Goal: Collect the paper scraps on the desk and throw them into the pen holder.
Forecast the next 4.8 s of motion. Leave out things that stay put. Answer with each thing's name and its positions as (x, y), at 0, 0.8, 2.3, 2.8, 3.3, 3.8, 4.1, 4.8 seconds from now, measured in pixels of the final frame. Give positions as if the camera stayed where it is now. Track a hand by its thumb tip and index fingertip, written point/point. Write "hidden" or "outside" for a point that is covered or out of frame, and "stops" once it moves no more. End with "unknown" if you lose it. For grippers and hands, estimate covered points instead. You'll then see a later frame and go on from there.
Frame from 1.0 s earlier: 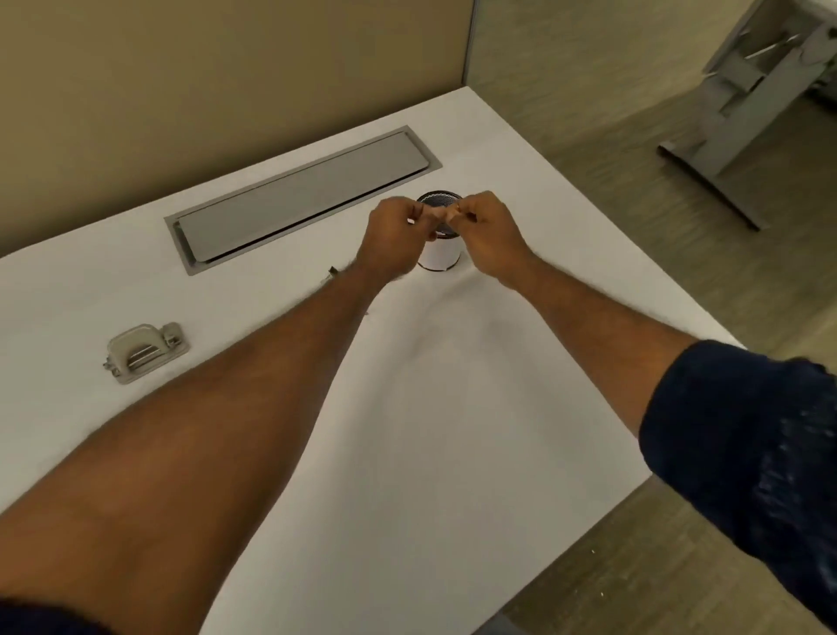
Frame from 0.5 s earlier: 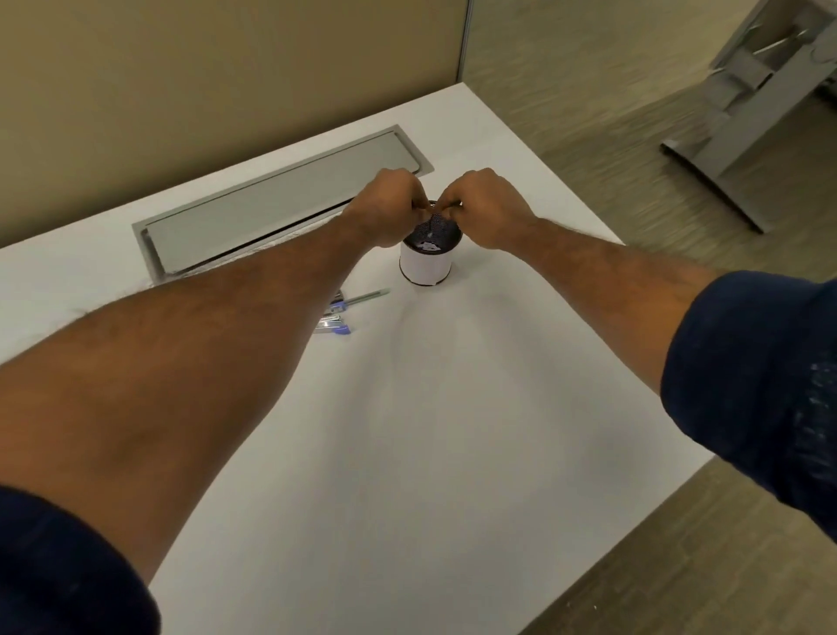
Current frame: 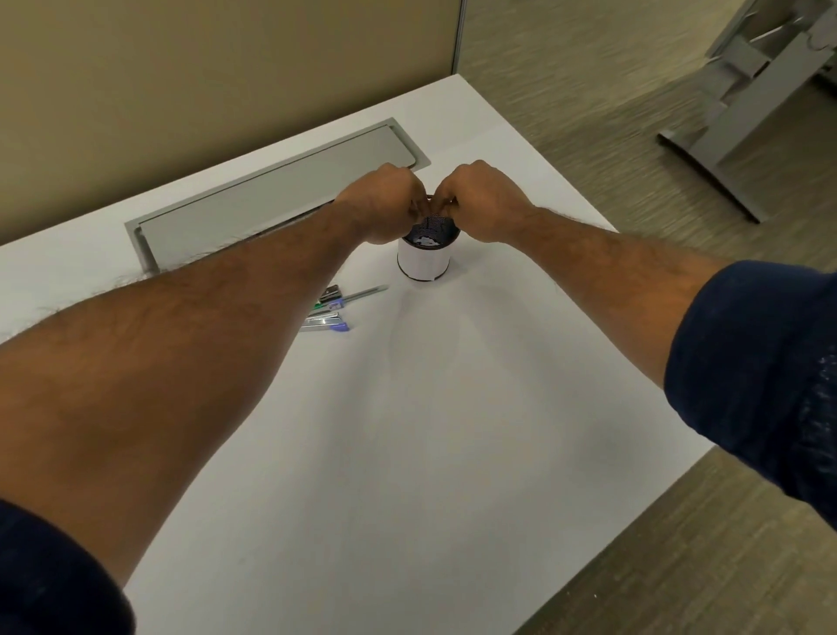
tiny white paper scraps: hidden hidden hidden hidden hidden hidden (268, 520) (377, 292)
left hand: (411, 211)/(425, 213) (301, 358)/(320, 350) (246, 619)/(233, 548) (250, 621)/(231, 552) (214, 582)/(207, 550) (202, 557)/(208, 553) (227, 514)/(235, 510) (366, 285)/(369, 279)
right hand: (455, 205)/(432, 207) (375, 346)/(349, 342) (265, 609)/(250, 544) (262, 608)/(257, 540) (265, 570)/(268, 528) (267, 543)/(271, 544) (270, 512)/(266, 519) (385, 289)/(375, 290)

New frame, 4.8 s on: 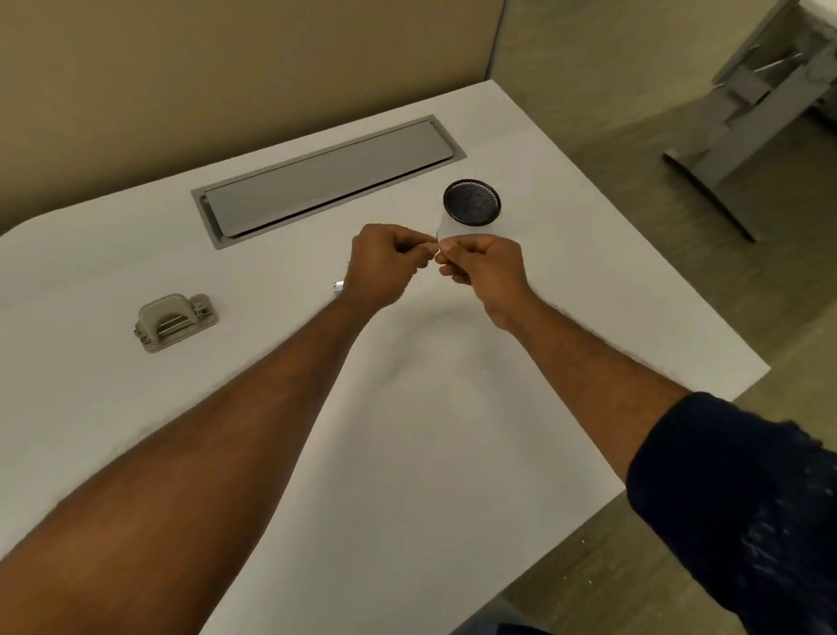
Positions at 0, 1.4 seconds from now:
tiny white paper scraps: (438, 251) (482, 188)
left hand: (430, 244)/(431, 241) (460, 193)/(471, 185)
right hand: (446, 248)/(438, 249) (498, 189)/(479, 186)

